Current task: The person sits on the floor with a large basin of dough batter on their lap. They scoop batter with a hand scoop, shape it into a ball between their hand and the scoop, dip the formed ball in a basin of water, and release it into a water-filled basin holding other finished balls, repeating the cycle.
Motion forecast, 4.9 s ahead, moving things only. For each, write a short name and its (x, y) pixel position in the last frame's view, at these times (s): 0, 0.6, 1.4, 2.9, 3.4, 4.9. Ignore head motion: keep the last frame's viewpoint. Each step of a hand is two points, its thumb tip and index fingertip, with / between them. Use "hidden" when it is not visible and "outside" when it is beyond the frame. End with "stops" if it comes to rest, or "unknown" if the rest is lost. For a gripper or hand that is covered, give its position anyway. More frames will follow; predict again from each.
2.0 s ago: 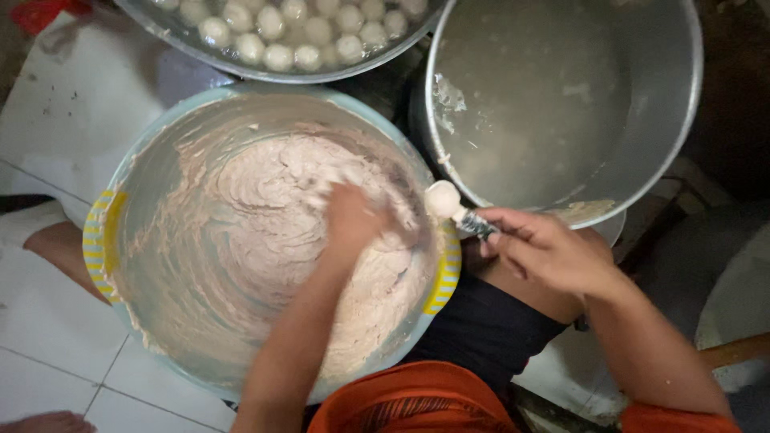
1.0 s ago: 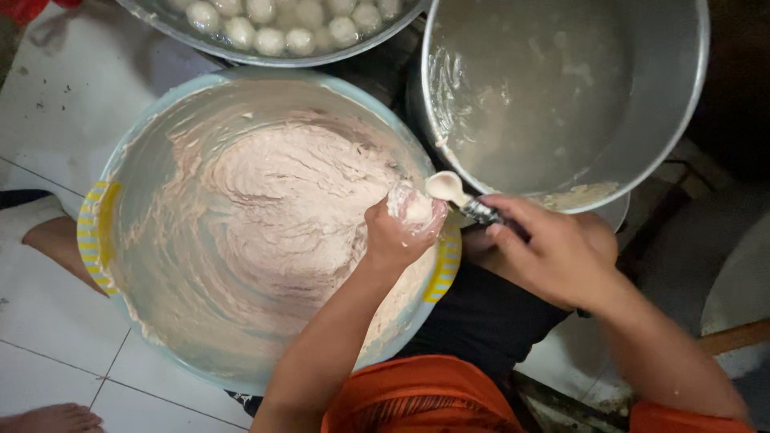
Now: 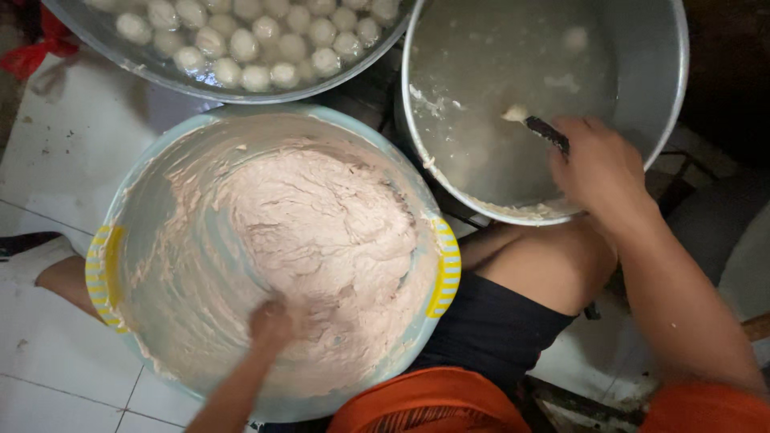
spoon with black handle: (537, 125) (531, 166) (456, 234) (532, 166) (454, 247) (458, 237)
pale pink batter: (325, 241) (308, 229) stops
left hand: (296, 302)/(289, 289) (418, 231)/(409, 236) (417, 240)/(391, 219) (418, 212)/(411, 219) (446, 240)/(437, 228) (438, 229)/(427, 226)
right hand: (557, 150)/(558, 125) (542, 200)/(552, 176) (483, 260)/(464, 230) (544, 194)/(542, 162) (477, 271)/(461, 237) (484, 262)/(470, 226)

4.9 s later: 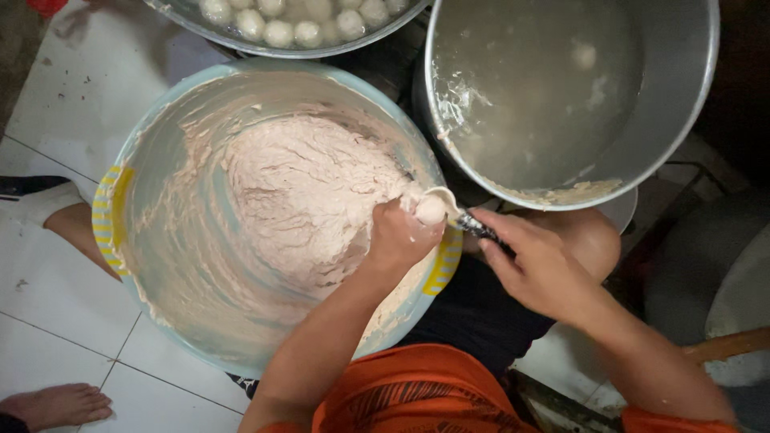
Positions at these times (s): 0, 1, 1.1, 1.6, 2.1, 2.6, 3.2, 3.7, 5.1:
spoon with black handle: (464, 220) (468, 215) (463, 225) (472, 209) (423, 215) (361, 203) (363, 232) (450, 165) (444, 212)
left hand: (444, 214)/(434, 209) (449, 215)/(434, 207) (450, 215)/(440, 203) (397, 204)/(364, 199) (362, 201)/(337, 184) (375, 221)/(352, 192) (368, 219)/(356, 209) (370, 216)/(336, 194) (428, 205)/(416, 192)
right hand: (487, 247)/(478, 211) (493, 247)/(482, 208) (485, 250)/(473, 214) (492, 236)/(473, 206) (435, 235)/(424, 204) (380, 230)/(369, 194) (372, 252)/(364, 223) (457, 190)/(462, 161) (459, 242)/(458, 204)

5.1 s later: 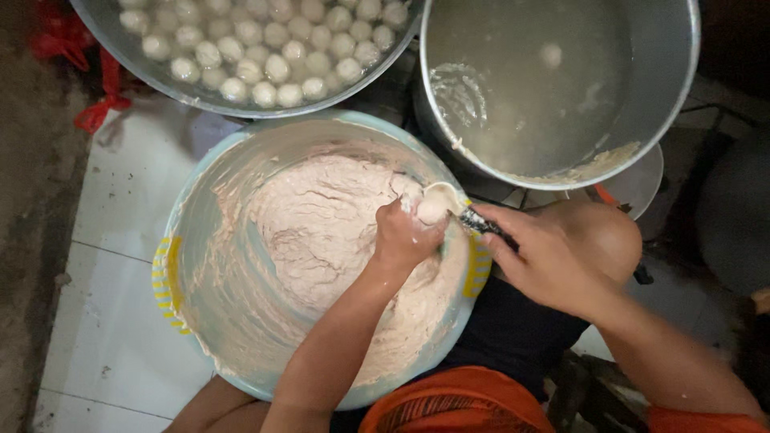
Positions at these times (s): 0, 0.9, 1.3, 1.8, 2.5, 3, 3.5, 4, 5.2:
spoon with black handle: (467, 215) (498, 187) (463, 223) (542, 141) (455, 228) (520, 117) (547, 84) (469, 209) (476, 184)
pale pink batter: (334, 235) (334, 235) (334, 236) (337, 236) (342, 238) (341, 233) (335, 231) (331, 235) (352, 242)
left hand: (449, 213)/(435, 203) (451, 200)/(441, 208) (437, 220)/(433, 196) (436, 202)/(436, 206) (406, 251)/(394, 252) (407, 249)/(405, 251) (442, 191)/(439, 194) (450, 206)/(443, 195) (315, 211)/(308, 213)
right hand: (488, 239)/(478, 204) (524, 211)/(511, 182) (491, 242)/(468, 223) (563, 171)/(559, 140) (481, 249)/(457, 233) (534, 142)/(524, 147) (557, 108)/(565, 84) (499, 232)/(474, 209) (504, 203)/(480, 179)

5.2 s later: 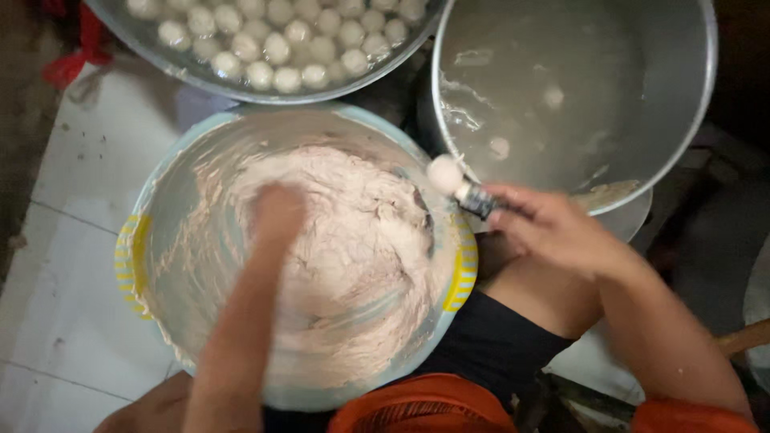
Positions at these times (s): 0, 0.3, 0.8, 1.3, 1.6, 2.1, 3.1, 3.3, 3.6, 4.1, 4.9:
spoon with black handle: (470, 195) (520, 130) (543, 119) (450, 219) (501, 158) (463, 220) (460, 225) (452, 228) (504, 135) (503, 174) (511, 149)
pale pink batter: (337, 235) (334, 233) (326, 211) (318, 212) (326, 213) (318, 214) (318, 214) (319, 213) (337, 231) (315, 219) (327, 220)
left hand: (302, 199)/(294, 200) (298, 271)/(291, 255) (428, 212)/(426, 208) (434, 211)/(425, 202) (421, 201)/(395, 205) (444, 210)/(431, 206) (447, 216)/(437, 202) (425, 219)/(399, 213) (293, 220)/(267, 224) (417, 210)/(413, 204) (417, 215)/(405, 216)
right hand: (497, 218)/(475, 190) (535, 158)/(529, 124) (547, 164)/(547, 145) (480, 245)/(457, 217) (518, 189)/(511, 152) (484, 247)/(470, 209) (486, 253)/(469, 216) (481, 248)/(453, 224) (522, 173)/(508, 145) (528, 198)/(515, 179) (536, 176)/(530, 137)

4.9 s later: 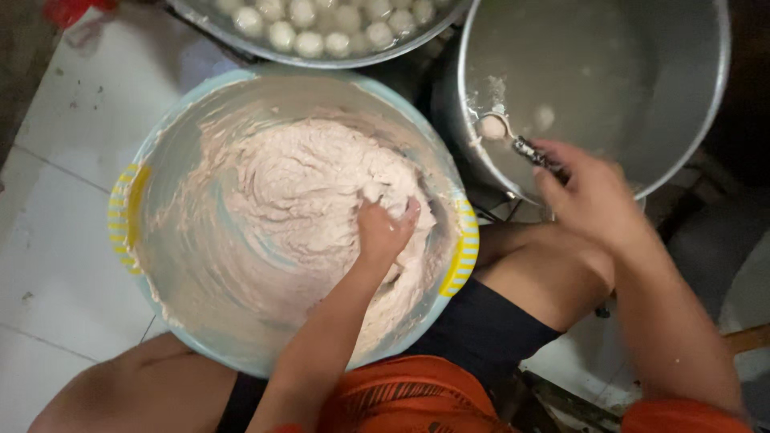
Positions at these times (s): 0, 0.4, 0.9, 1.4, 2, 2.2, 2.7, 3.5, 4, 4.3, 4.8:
spoon with black handle: (520, 144) (462, 220) (475, 202) (555, 101) (463, 221) (486, 186) (502, 195) (556, 103) (602, 91) (577, 114) (558, 129)
pale pink batter: (327, 198) (320, 197) (333, 207) (324, 196) (321, 193) (328, 196) (324, 196) (345, 219) (357, 224) (362, 219) (339, 204)
left hand: (417, 203)/(404, 203) (440, 222)/(426, 207) (351, 248)/(329, 262) (437, 208)/(435, 200) (444, 213)/(431, 201) (426, 202)/(403, 199) (440, 203)/(433, 205) (313, 138)/(281, 128) (346, 150)/(328, 156) (292, 242)/(286, 252) (430, 210)/(430, 199)
right hand: (541, 172)/(539, 134) (489, 250)/(477, 216) (503, 224)/(480, 203) (567, 130)/(578, 105) (483, 245)/(465, 213) (512, 218)/(495, 184) (526, 220)/(515, 195) (565, 136)/(563, 103) (605, 117)/(615, 115) (586, 137)/(596, 119) (558, 166)/(566, 140)

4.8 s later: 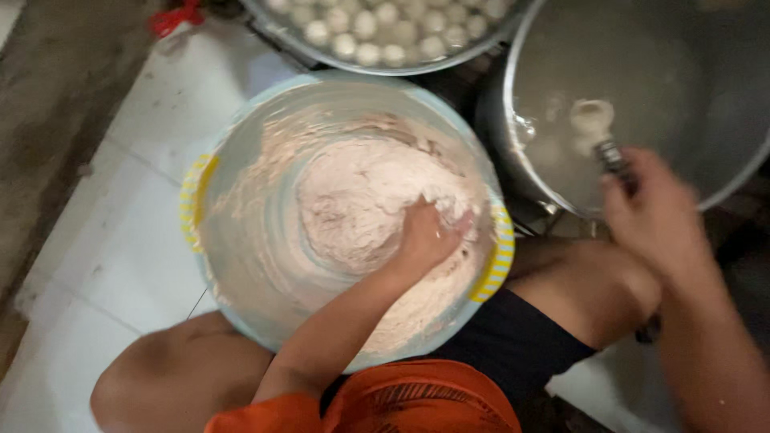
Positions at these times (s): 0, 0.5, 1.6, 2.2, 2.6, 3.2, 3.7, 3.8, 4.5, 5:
spoon with black handle: (605, 147) (502, 232) (541, 165) (571, 163) (505, 229) (582, 179) (501, 235) (502, 235) (530, 224) (501, 229)
pale pink batter: (379, 207) (371, 205) (366, 225) (376, 216) (372, 202) (372, 208) (366, 207) (366, 207) (366, 207) (371, 219)
left hand: (468, 220)/(468, 209) (476, 220)/(465, 210) (378, 173)/(383, 162) (453, 218)/(445, 202) (484, 222)/(474, 212) (466, 205)/(460, 207) (488, 227)/(476, 215) (480, 229)/(464, 214) (478, 216)/(466, 213) (420, 205)/(393, 208)
right hand: (603, 184)/(613, 158) (519, 252)/(508, 221) (550, 205)/(558, 169) (574, 199)/(578, 170) (525, 254)/(518, 219) (591, 206)/(592, 173) (519, 258)/(506, 224) (521, 258)/(504, 231) (556, 248)/(550, 214) (524, 253)/(504, 230)

